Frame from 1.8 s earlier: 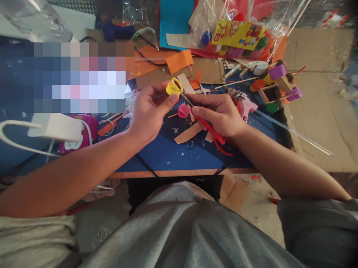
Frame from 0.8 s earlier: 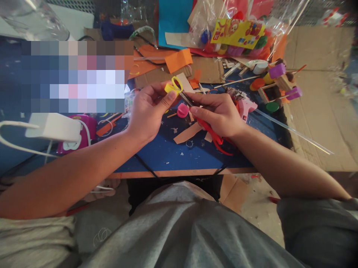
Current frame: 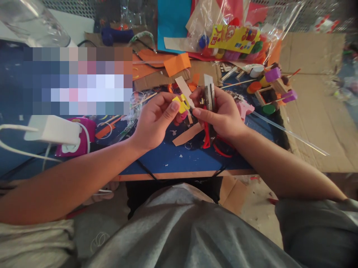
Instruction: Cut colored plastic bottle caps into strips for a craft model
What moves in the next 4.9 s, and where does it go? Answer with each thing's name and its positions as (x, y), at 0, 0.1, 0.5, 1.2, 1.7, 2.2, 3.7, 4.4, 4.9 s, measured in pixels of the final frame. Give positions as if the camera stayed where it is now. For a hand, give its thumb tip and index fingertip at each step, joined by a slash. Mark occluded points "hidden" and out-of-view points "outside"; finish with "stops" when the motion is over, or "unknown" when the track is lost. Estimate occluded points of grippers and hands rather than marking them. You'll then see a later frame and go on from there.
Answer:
yellow bottle cap: (179, 105) (181, 106) (180, 105) (178, 102) (163, 88) (164, 91) (170, 129) stops
red-handled cutter: (209, 110) (210, 111) (208, 113) (205, 114) (202, 124) (220, 98) (204, 113) stops
thin yellow plastic ring strip: (185, 102) (188, 104) (189, 106) (187, 109) (181, 126) (211, 77) hidden hidden hidden
left hand: (182, 102)/(181, 106) (185, 106)/(181, 107) (190, 110)/(182, 103) (189, 113)/(180, 95) (167, 99)/(165, 76) (164, 95)/(168, 83) (164, 116)/(176, 101) (177, 113)/(185, 104) (188, 113)/(183, 99)
right hand: (188, 112)/(191, 101) (186, 118)/(190, 105) (183, 118)/(193, 113) (183, 122)/(191, 117) (181, 139)/(187, 133) (208, 84)/(208, 85) (184, 119)/(187, 113) (181, 114)/(189, 109) (182, 117)/(186, 108)

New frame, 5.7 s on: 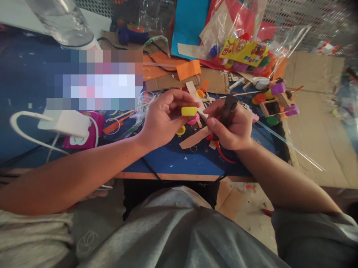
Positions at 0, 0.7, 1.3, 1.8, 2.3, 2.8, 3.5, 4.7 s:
yellow bottle cap: (189, 112) (195, 121) (201, 117) (187, 106) (181, 103) (173, 98) (182, 104) (181, 112)
red-handled cutter: (225, 119) (223, 122) (223, 115) (209, 116) (221, 116) (205, 118) (206, 120) (204, 123)
left hand: (205, 117)/(192, 101) (203, 131)/(201, 103) (207, 125)/(205, 115) (192, 103)/(190, 99) (186, 91)/(186, 96) (179, 92)/(184, 92) (200, 122)/(192, 101) (200, 130)/(191, 109)
right hand: (205, 122)/(202, 114) (193, 133)/(195, 118) (199, 119)/(200, 112) (200, 131)/(193, 102) (214, 129)/(200, 99) (194, 125)/(187, 106) (193, 127)/(186, 109) (193, 132)/(185, 113)

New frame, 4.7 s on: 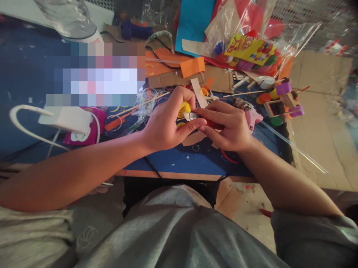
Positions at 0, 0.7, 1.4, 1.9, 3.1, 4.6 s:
left hand: (205, 129)/(195, 107) (205, 135)/(192, 105) (204, 135)/(192, 106) (204, 133)/(193, 111) (206, 134)/(194, 113) (204, 131)/(197, 115)

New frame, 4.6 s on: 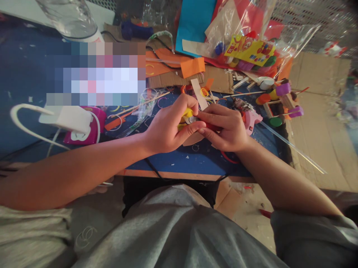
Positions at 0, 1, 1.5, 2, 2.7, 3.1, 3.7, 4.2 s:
yellow bottle cap: (187, 115) (183, 110) (182, 110) (184, 110) (185, 106) (184, 106) (189, 108) (194, 120)
red-handled cutter: (210, 126) (208, 122) (209, 122) (208, 122) (209, 117) (208, 118) (218, 117) (218, 127)
left hand: (204, 131)/(197, 115) (203, 126)/(193, 110) (205, 127)/(192, 108) (208, 130)/(192, 110) (203, 123)/(192, 104) (193, 115)/(192, 105) (203, 110)/(196, 115) (213, 138)/(201, 126)
right hand: (194, 133)/(187, 115) (195, 130)/(188, 111) (195, 130)/(188, 110) (194, 128)/(188, 113) (196, 125)/(192, 109) (195, 126)/(192, 109) (200, 125)/(200, 102) (198, 135)/(198, 126)

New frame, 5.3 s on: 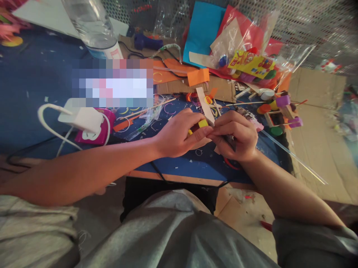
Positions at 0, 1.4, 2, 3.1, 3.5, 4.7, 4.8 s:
yellow bottle cap: (203, 124) (194, 104) (196, 104) (196, 108) (196, 113) (191, 122) (190, 123)
red-handled cutter: (228, 138) (214, 125) (217, 122) (217, 122) (215, 123) (211, 130) (211, 130)
left hand: (217, 132)/(202, 134) (198, 106)/(204, 106) (201, 122)/(200, 95) (204, 124)/(206, 99) (201, 125)/(212, 108) (214, 138)/(196, 122) (215, 139)/(195, 123)
right hand: (204, 137)/(207, 139) (202, 133)/(200, 121) (206, 129)/(203, 118) (206, 131)/(202, 119) (205, 134)/(200, 118) (199, 136)/(194, 122) (199, 137)/(194, 123)

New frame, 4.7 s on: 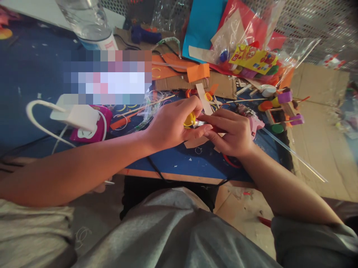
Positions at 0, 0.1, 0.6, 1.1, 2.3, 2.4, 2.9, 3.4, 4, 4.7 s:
left hand: (214, 136)/(196, 120) (215, 137)/(195, 121) (214, 131)/(194, 121) (209, 129)/(198, 121) (208, 128)/(196, 118) (207, 127)/(196, 118) (213, 127)/(199, 113) (209, 131)/(195, 106) (209, 129)/(196, 109) (213, 137)/(198, 116)

